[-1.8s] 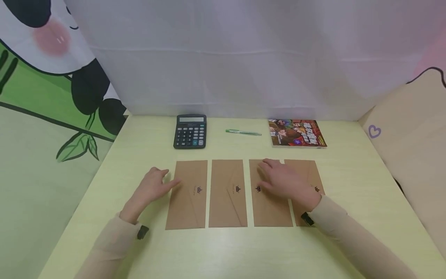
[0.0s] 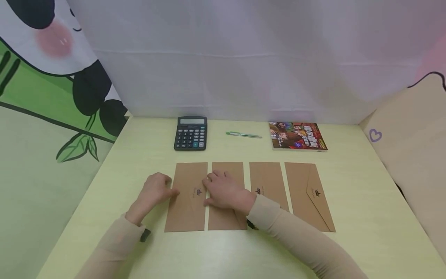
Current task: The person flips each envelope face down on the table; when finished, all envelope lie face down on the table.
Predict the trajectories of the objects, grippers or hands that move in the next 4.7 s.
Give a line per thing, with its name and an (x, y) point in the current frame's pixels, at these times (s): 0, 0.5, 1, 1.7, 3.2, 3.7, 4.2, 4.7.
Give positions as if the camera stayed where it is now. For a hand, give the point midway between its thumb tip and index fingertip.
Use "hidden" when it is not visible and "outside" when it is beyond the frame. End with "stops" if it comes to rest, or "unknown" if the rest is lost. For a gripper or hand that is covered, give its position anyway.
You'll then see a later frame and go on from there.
left hand: (169, 187) (169, 187) (171, 187) (171, 186) (169, 183) (169, 178) (171, 175) (178, 174)
right hand: (198, 193) (198, 195) (198, 195) (198, 195) (198, 195) (196, 193) (192, 191) (186, 186)

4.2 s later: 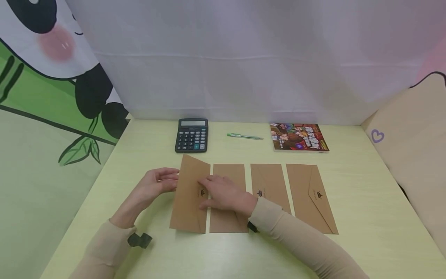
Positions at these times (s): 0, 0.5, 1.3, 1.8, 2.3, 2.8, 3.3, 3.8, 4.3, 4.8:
left hand: (172, 177) (179, 176) (189, 183) (189, 183) (187, 181) (181, 181) (175, 184) (170, 187) stops
right hand: (193, 193) (187, 188) (187, 181) (186, 175) (188, 172) (194, 175) (200, 181) (200, 186) (200, 189) (201, 194)

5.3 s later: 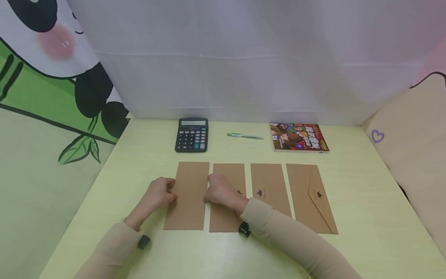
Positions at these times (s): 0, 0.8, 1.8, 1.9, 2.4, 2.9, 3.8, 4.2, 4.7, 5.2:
left hand: (170, 189) (182, 184) (203, 197) (203, 199) (203, 199) (202, 203) stops
right hand: (202, 192) (205, 187) (229, 190) (231, 190) (236, 190) (236, 188) stops

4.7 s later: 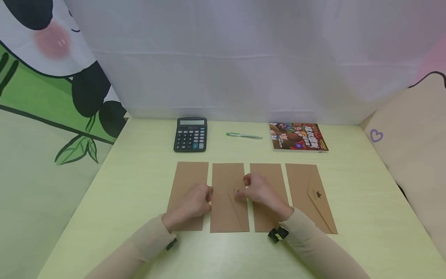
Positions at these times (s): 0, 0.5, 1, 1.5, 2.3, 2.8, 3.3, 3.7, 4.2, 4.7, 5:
brown paper envelope: (229, 197) (229, 197) (228, 196) (228, 195) (229, 191) (229, 189) (229, 185) (228, 183) (230, 184) (229, 187) (230, 189)
left hand: (201, 204) (202, 204) (201, 203) (207, 202) (225, 186) (226, 181) (224, 176) (220, 181) (214, 176) (210, 183) (209, 186)
right hand: (233, 189) (234, 185) (237, 188) (238, 184) (229, 187) (224, 188) (223, 184) (223, 183) (230, 183) (234, 187) (234, 188)

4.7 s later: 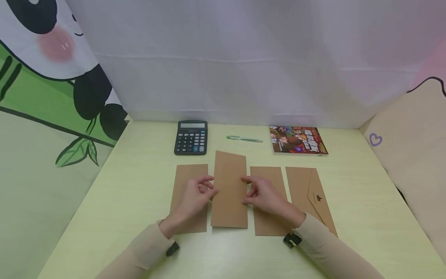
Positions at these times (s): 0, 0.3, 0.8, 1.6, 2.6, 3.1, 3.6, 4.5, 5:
left hand: (211, 185) (210, 188) (209, 195) (210, 200) (219, 191) (235, 185) (244, 187) (241, 200) (244, 199)
right hand: (235, 190) (235, 191) (236, 193) (236, 195) (246, 192) (260, 188) (270, 187) (276, 188) (276, 190)

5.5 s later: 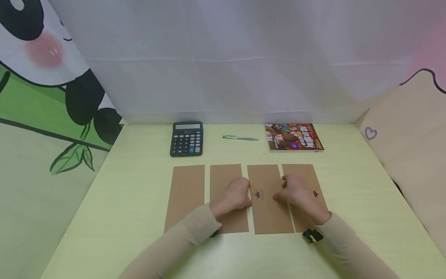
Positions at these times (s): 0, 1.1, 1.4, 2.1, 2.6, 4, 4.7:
left hand: (240, 198) (247, 201) (254, 198) (259, 183) (261, 177) (255, 174) (248, 180)

